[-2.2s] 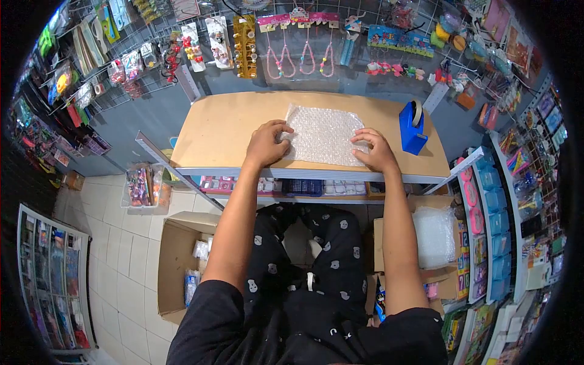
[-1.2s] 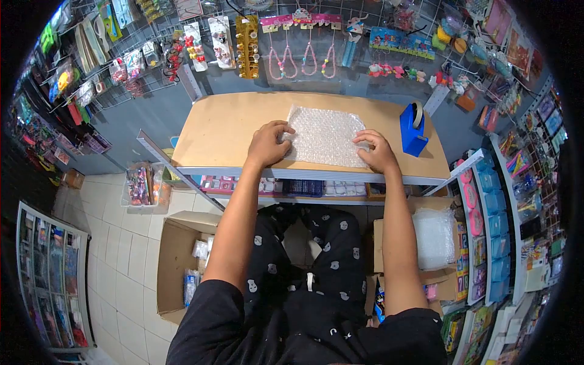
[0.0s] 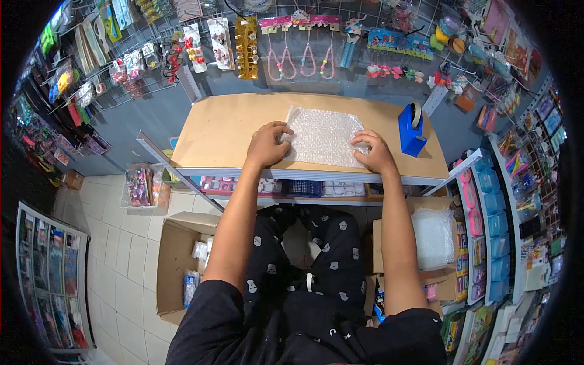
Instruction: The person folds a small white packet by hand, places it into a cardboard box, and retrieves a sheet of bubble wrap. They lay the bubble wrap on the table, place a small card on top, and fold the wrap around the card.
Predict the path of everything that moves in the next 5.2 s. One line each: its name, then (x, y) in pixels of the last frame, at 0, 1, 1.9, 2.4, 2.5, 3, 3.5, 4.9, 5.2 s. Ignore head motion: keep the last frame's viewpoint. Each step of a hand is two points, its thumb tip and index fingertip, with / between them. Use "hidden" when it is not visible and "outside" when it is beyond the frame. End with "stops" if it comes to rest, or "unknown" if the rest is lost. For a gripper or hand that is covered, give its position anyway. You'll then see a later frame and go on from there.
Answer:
right hand: (356, 153)/(354, 143) (355, 150)/(354, 138) (365, 139)/(368, 122) (360, 171)/(374, 156) (361, 194)/(376, 179) (375, 290)/(376, 291) (397, 297)/(397, 297) (395, 286)/(397, 287) (396, 285)/(398, 286)

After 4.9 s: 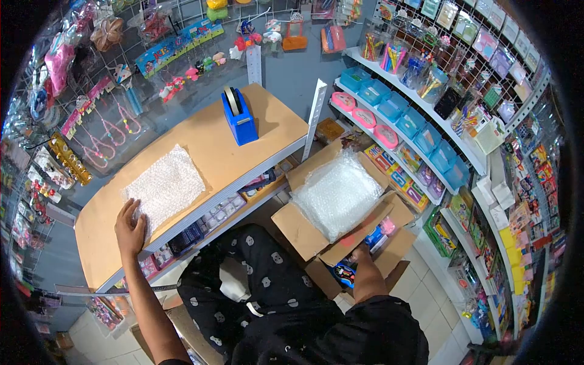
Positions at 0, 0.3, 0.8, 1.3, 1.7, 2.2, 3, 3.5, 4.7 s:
small white card with pink items: hidden hidden hidden hidden (371, 247) (367, 195) (164, 203) (147, 190) (152, 198)
right hand: (350, 244)/(354, 242) (351, 242)/(354, 241) (353, 243)/(356, 241) (357, 252)/(364, 248) (370, 245)/(374, 243) (371, 198)/(374, 194) (169, 195)/(172, 181) (158, 202)/(147, 184) (166, 203)/(159, 190)

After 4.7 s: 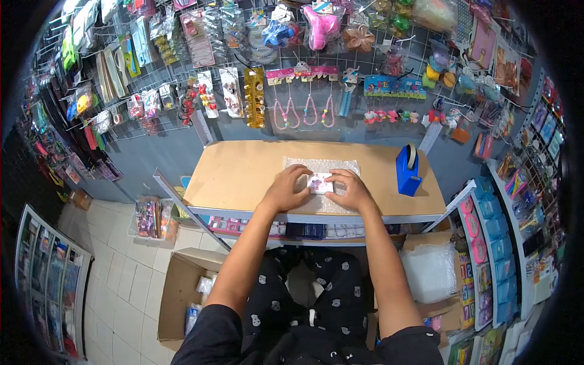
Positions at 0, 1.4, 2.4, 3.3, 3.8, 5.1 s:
right hand: (327, 195)/(327, 182) (351, 193)/(363, 177) (321, 178)/(320, 173) (323, 161)/(327, 155) (310, 162)/(315, 160) (320, 200)/(320, 170)

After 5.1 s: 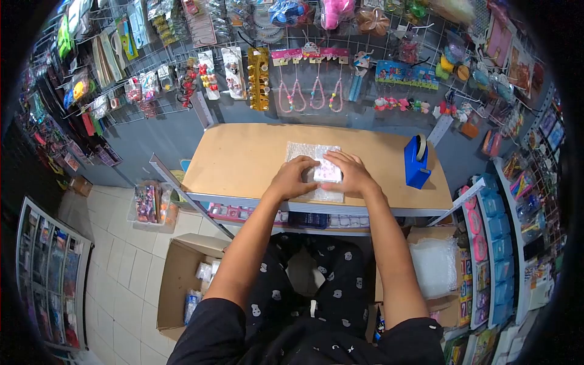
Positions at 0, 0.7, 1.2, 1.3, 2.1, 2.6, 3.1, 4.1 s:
clear bubble wrap sheet: (316, 172) (313, 172) (315, 171) (317, 172) (326, 169) stops
left hand: (316, 185)/(318, 164) (286, 178)/(273, 177) (295, 166)/(288, 159) (300, 164)/(293, 154) (326, 170)/(319, 156) (327, 171)/(321, 158) (328, 170)/(321, 159) (328, 173)/(327, 163)
right hand: (325, 189)/(326, 156) (323, 190)/(326, 157) (324, 189)/(323, 166) (325, 189)/(322, 166) (324, 190)/(327, 169) (324, 191)/(328, 173) (331, 171)/(334, 160) (336, 170)/(339, 170)

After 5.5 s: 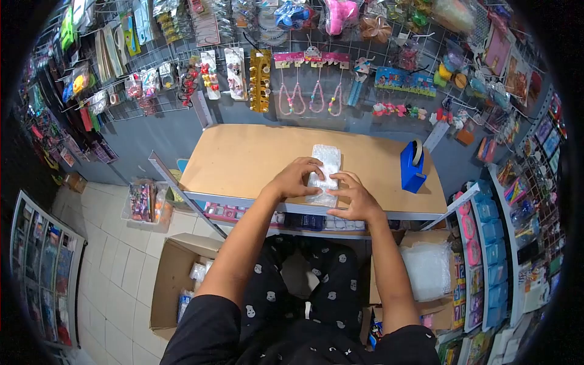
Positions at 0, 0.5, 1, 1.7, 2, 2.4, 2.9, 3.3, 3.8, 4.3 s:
clear bubble wrap sheet: (325, 174) (325, 172) (325, 168) (327, 169) (326, 169) (327, 169) (331, 167) (335, 165) (339, 167) (325, 180)
left hand: (317, 193)/(321, 180) (319, 184)/(320, 183) (319, 197)/(318, 182) (319, 181)/(317, 178) (318, 177)/(319, 174) (319, 174)/(318, 168) (315, 165)/(313, 159) (326, 177)/(322, 167) (332, 181)/(322, 168) (307, 182)/(317, 168)
right hand: (333, 209)/(328, 193) (331, 202)/(328, 195) (333, 178)/(332, 177) (330, 185)/(332, 180) (331, 183)/(332, 179) (334, 175)/(339, 171) (331, 180)/(334, 176) (332, 184)/(330, 180) (354, 168)/(350, 162) (341, 181)/(335, 181)

